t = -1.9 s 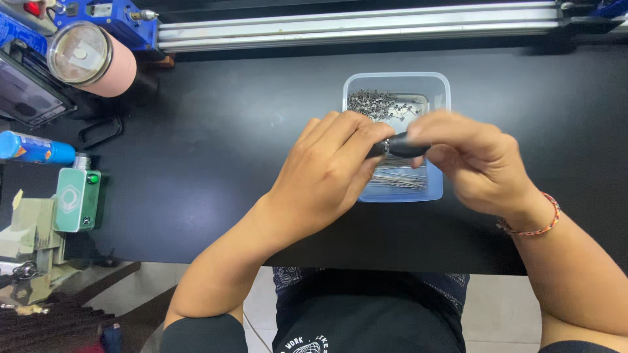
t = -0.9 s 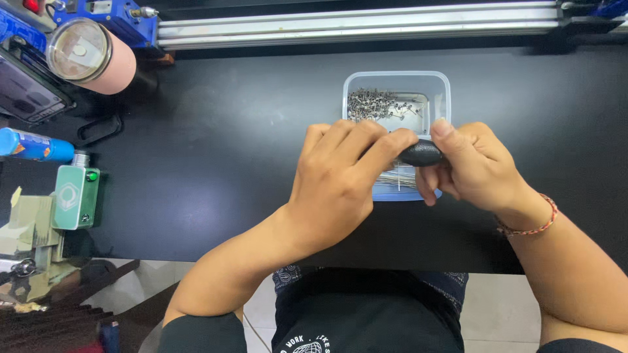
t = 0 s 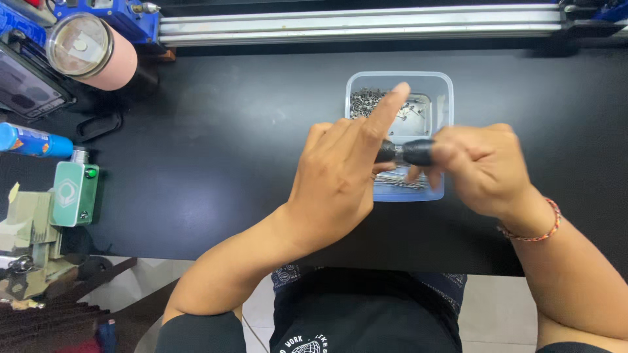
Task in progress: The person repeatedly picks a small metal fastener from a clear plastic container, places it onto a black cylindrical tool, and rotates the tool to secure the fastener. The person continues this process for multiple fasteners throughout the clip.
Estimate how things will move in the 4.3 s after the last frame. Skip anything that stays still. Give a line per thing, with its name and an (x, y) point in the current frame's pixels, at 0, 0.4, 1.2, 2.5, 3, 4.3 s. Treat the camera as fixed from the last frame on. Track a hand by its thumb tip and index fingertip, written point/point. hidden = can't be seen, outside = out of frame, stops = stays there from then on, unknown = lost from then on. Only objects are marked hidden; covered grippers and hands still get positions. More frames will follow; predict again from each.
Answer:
black coiling tool with metal rod: (386, 151) (390, 155) (358, 118) (373, 172) (377, 149) (368, 147)
black rounded winding cap: (420, 152) (423, 154) hidden hidden (458, 150) (420, 149)
thin metal wire: hidden hidden hidden (400, 172) (389, 149) (399, 182)
left hand: (381, 144)/(398, 97) (372, 145)/(405, 125) (356, 127)/(373, 86) (393, 189)/(397, 170) (381, 155)/(388, 139) (376, 148)/(408, 132)
right hand: (434, 139)/(429, 185) (406, 172)/(422, 142) (419, 179)/(417, 188) (416, 154)/(403, 165) (449, 157)/(439, 147) (438, 118)/(427, 198)

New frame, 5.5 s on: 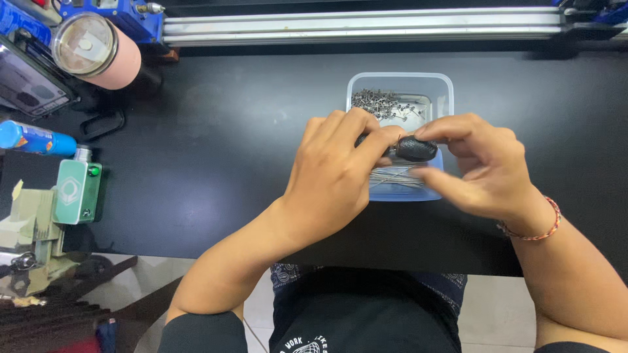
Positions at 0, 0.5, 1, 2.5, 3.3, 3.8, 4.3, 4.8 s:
black coiling tool with metal rod: (373, 145) (371, 146) (342, 109) (355, 156) (378, 174) (374, 149) (378, 153) (366, 147)
black rounded winding cap: (416, 149) (418, 150) (460, 137) (456, 160) (434, 151) (420, 145) (406, 151) (411, 150)
thin metal wire: hidden hidden hidden (398, 152) (400, 172) (383, 150) (387, 164) (393, 182)
left hand: (380, 146)/(399, 135) (378, 146)/(402, 134) (333, 113)/(359, 71) (371, 169)/(383, 150) (393, 187)/(407, 172) (370, 149)/(379, 139) (376, 160)/(387, 141) (372, 146)/(399, 136)
right hand: (415, 172)/(424, 135) (409, 180)/(419, 135) (441, 143)/(466, 134) (425, 162)/(424, 151) (417, 156)/(411, 158) (428, 153)/(425, 134) (423, 154)/(405, 162) (425, 124)/(424, 199)

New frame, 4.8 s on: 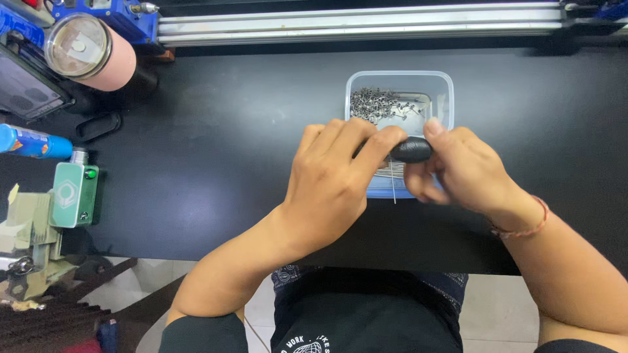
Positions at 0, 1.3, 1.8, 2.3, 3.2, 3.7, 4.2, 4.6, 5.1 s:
black coiling tool with metal rod: (365, 148) (380, 152) (382, 155) (365, 162) (348, 114) (359, 134) (357, 152) (359, 174) (376, 180)
black rounded winding cap: (411, 150) (415, 150) (417, 155) (455, 149) hidden hidden hidden hidden hidden
thin metal wire: (394, 183) (391, 152) (392, 155) (392, 159) hidden hidden hidden hidden hidden
left hand: (371, 147)/(399, 136) (376, 147)/(393, 107) (384, 147)/(397, 111) (389, 180)/(390, 112) (337, 116)/(359, 81) (360, 145)/(376, 105) (369, 164)/(382, 142) (377, 185)/(380, 171) (388, 194)/(398, 180)
right hand: (425, 124)/(424, 199) (413, 160)/(417, 141) (403, 169)/(417, 141) (433, 159)/(466, 141) (397, 153)/(402, 155) (423, 174)/(419, 184) (418, 177)/(424, 177) (422, 167)/(416, 164) (419, 162)/(410, 172)

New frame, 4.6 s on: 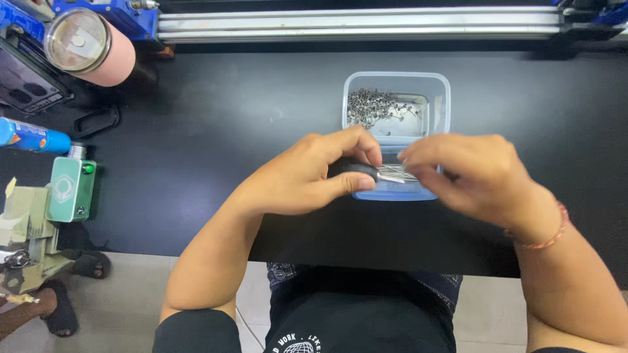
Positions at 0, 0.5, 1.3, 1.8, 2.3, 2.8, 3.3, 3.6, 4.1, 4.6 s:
black coiling tool with metal rod: (353, 172) (370, 178) (382, 141) (387, 139) (394, 150) (390, 147) (390, 150) (373, 146) (373, 146) (363, 130)
black rounded winding cap: hidden hidden (430, 137) (420, 140) (427, 149) (426, 147) (426, 151) (423, 151) (422, 152) (435, 147)
thin metal wire: (391, 165) (394, 179) (390, 142) (399, 140) (407, 149) (405, 147) (405, 151) hidden hidden hidden
left hand: (371, 183)/(374, 169) (382, 192)/(391, 178) (368, 132)/(387, 129) (388, 153)/(397, 128) (393, 147)/(408, 129) (386, 143)/(406, 90) (376, 145)/(408, 97) (364, 148)/(404, 138) (376, 144)/(409, 136) (366, 149)/(398, 91)
right hand: (416, 166)/(410, 163) (413, 161)/(404, 171) (437, 149)/(441, 127) (434, 147)/(432, 135) (449, 135)/(446, 197) (432, 145)/(428, 159) (434, 142)/(425, 156) (432, 167)/(440, 125) (443, 138)/(425, 128) (416, 152)/(426, 135)

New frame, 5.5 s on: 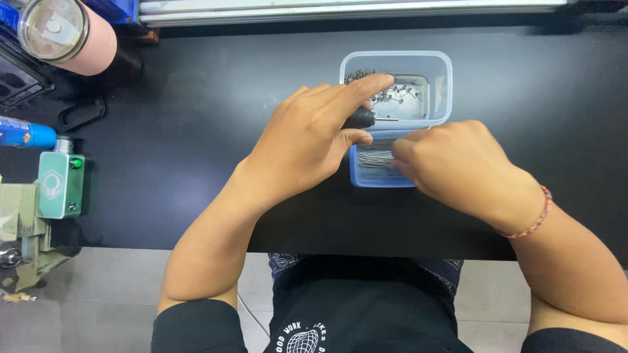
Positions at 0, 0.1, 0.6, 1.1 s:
black coiling tool with metal rod: (359, 119) (357, 121) (375, 161) (390, 155)
thin metal wire: hidden (390, 161) (405, 163) (409, 156)
left hand: (356, 130)/(384, 84) (358, 134)/(384, 90) (393, 185)/(400, 161) (403, 168)/(413, 149)
right hand: (400, 161)/(423, 165) (404, 156)/(422, 158) (410, 139)/(414, 151) (419, 130)/(416, 119)

